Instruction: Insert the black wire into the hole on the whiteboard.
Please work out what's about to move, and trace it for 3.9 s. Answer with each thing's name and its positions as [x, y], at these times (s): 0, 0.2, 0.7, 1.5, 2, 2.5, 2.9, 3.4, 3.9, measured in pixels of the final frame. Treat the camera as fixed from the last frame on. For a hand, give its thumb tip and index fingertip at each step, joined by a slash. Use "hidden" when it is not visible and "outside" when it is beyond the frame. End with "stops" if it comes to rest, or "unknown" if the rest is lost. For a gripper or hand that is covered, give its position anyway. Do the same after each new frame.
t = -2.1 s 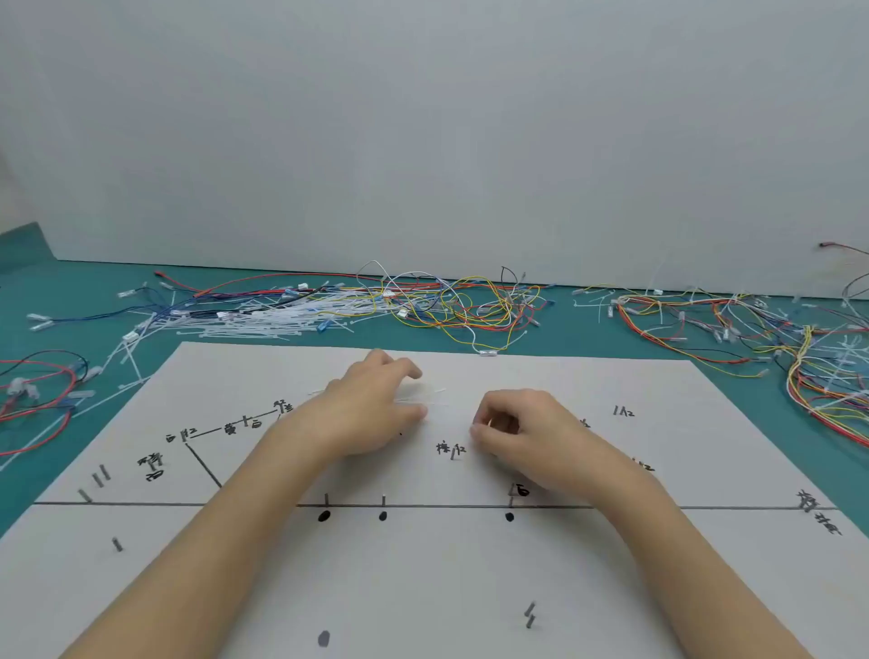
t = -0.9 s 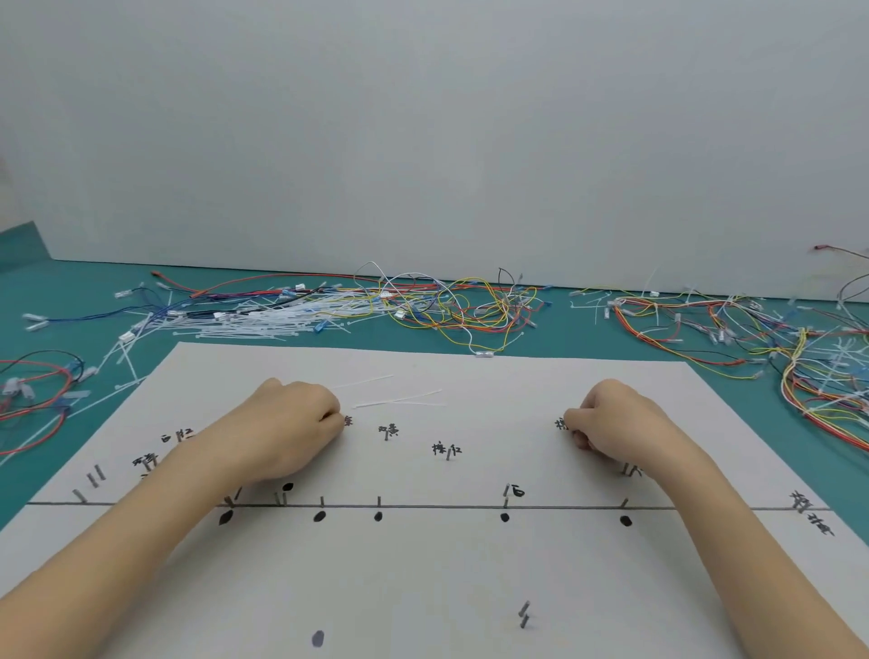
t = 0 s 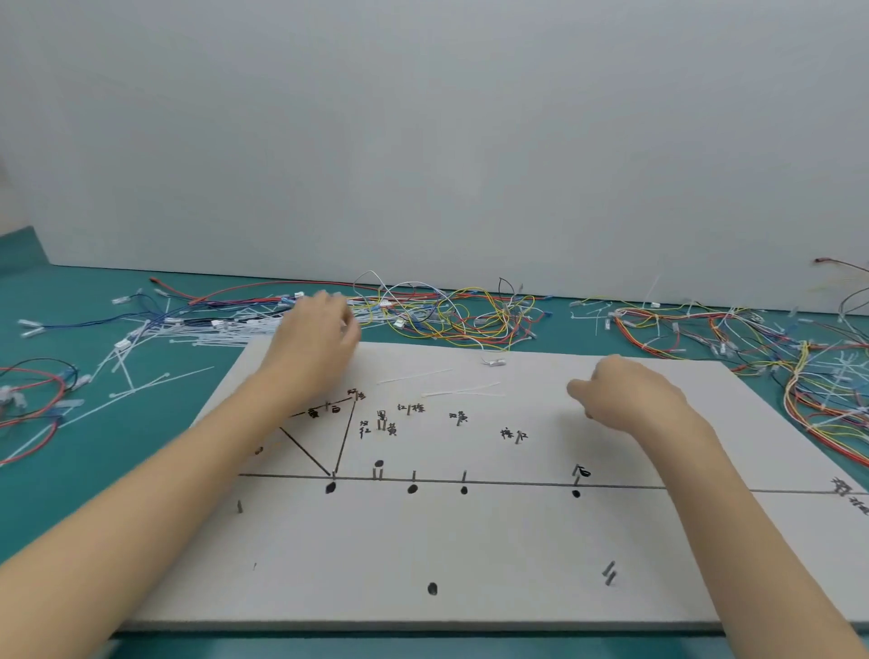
black wire with clear connectors: hidden hidden hidden hidden hidden [310, 294] [311, 301] [320, 257] [352, 331]
left hand: [350, 312]/[345, 324] [269, 318]/[268, 312] [286, 318]/[276, 316] [311, 319]/[291, 330] [305, 307]/[296, 309] [272, 306]/[286, 299] [304, 313]/[296, 310] [310, 264]/[303, 267] [352, 339]/[341, 340]
right hand: [586, 383]/[597, 398] [516, 392]/[526, 408] [483, 400]/[495, 415] [485, 400]/[497, 416] [485, 400]/[499, 416] [487, 400]/[499, 417] [486, 400]/[498, 417] [486, 394]/[491, 412] [428, 358]/[413, 355]

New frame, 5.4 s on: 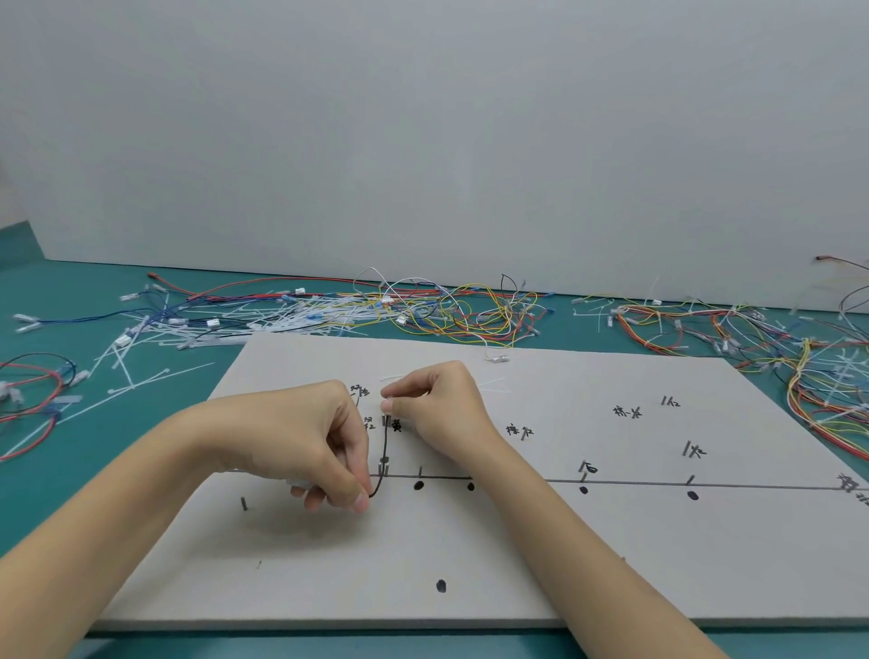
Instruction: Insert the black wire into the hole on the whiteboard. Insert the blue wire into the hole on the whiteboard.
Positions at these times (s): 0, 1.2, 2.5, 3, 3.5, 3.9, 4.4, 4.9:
white board with black markings: [527, 481] [527, 481] [527, 480] [553, 480] [568, 481] stops
black wire with clear connectors: [375, 492] [382, 507] [370, 501] [398, 504] [413, 504] stops
left hand: [367, 509]/[358, 502] [355, 575]/[360, 574] [247, 349]/[216, 384] [262, 352]/[229, 381] [281, 342]/[276, 325] [366, 323]/[375, 324] [374, 320]/[378, 330] [383, 295]/[384, 291]
right hand: [383, 401]/[382, 391] [367, 416]/[377, 395] [372, 410]/[389, 416] [396, 414]/[412, 418] [410, 409]/[425, 419] [412, 397]/[428, 417] stops

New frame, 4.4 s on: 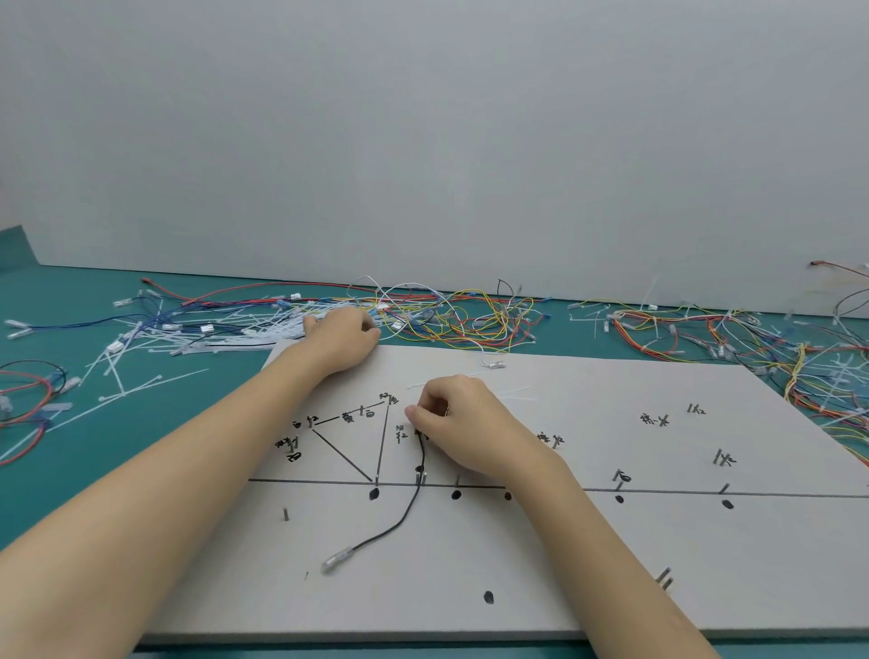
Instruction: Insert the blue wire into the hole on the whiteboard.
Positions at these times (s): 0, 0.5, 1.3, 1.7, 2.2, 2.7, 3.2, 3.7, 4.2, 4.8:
yellow and white wire with blue connectors: hidden [390, 293] [404, 220] [408, 212] [487, 280] [490, 321] [465, 344] [419, 337] [372, 313] [380, 335]
left hand: [370, 326]/[374, 335] [378, 301]/[379, 296] [346, 231]/[356, 206] [355, 209]/[368, 187] [416, 266]/[435, 242] [418, 282]/[442, 280] [414, 314]/[444, 365] [380, 340]/[397, 356] [312, 274]/[377, 374] [315, 343]/[288, 393]
right hand: [408, 403]/[423, 423] [408, 402]/[422, 420] [409, 404]/[422, 423] [429, 345]/[441, 315] [495, 282]/[496, 268] [508, 280]/[489, 279] [486, 293]/[457, 292] [479, 297]/[453, 297] [447, 313]/[445, 323] [447, 332]/[447, 346]

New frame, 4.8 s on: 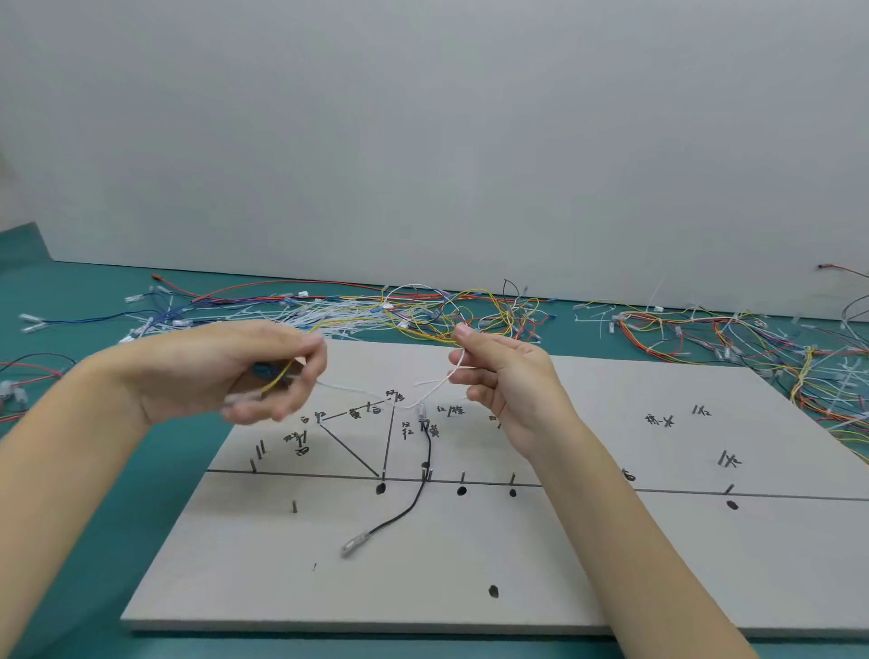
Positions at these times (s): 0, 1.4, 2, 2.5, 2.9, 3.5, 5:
blue double wire: hidden hidden hidden hidden hidden [317, 359] [362, 439]
yellow and white wire with blue connectors: [394, 327] [451, 348] [445, 348] [415, 346] stops
left hand: [325, 338]/[298, 387] [219, 328]/[220, 335] [215, 332]/[230, 326] [264, 238]/[263, 239] [341, 179]/[350, 168] [425, 285]/[419, 270] [425, 376]/[418, 383]
right hand: [454, 330]/[454, 343] [503, 354]/[497, 348] [494, 358]/[499, 349] [498, 363]/[497, 359] [478, 347]/[470, 335] [452, 318]/[425, 318] [440, 342]/[434, 332]

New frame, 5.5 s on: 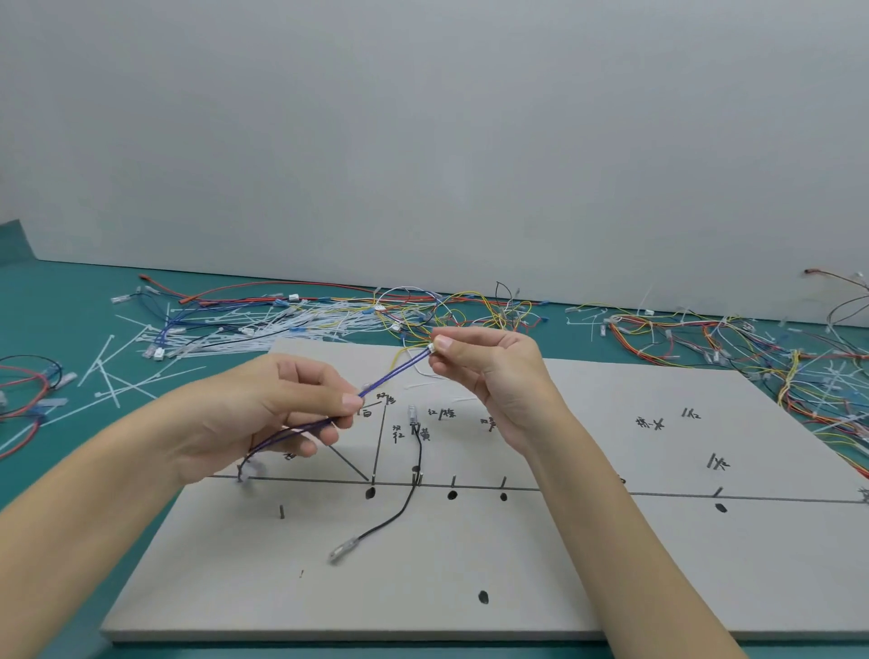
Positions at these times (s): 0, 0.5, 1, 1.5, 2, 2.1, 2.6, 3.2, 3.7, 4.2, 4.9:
blue double wire: [330, 420] [369, 461] [366, 457] [368, 456] [366, 457] [367, 460] [381, 468] [383, 460] [374, 482] stops
left hand: [376, 431]/[350, 421] [372, 464]/[361, 470] [366, 460]/[357, 468] [368, 459]/[360, 467] [367, 460]/[360, 466] [369, 462]/[361, 470] [381, 472]/[378, 488] [379, 466]/[380, 481] [345, 479]/[329, 471] [272, 437]/[270, 432] [282, 434]/[296, 433]
right hand: [437, 346]/[431, 338] [401, 381]/[394, 377] [389, 381]/[383, 376] stops

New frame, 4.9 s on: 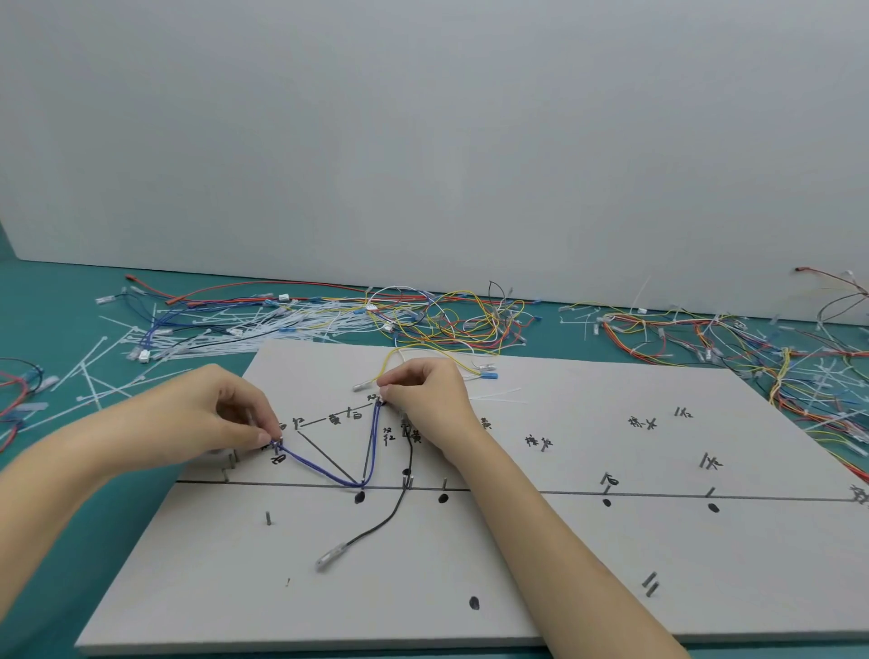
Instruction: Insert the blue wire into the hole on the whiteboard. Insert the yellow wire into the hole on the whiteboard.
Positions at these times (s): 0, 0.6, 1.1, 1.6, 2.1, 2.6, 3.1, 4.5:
yellow and white wire with blue connectors: [398, 349] [398, 349] [430, 351] [424, 328] [438, 272] [362, 271] [365, 411] hidden
left hand: [270, 437]/[284, 436] [283, 429]/[308, 427] [295, 408]/[313, 418] [290, 389]/[312, 397] [244, 303]/[287, 303] [184, 255]/[309, 283] [227, 277]/[348, 332] unknown
right hand: [384, 388]/[376, 382] [416, 369]/[395, 362] [494, 378]/[481, 367] [476, 352]/[466, 345] [427, 309]/[424, 295] [417, 321]/[406, 311] [408, 344]/[391, 323] unknown

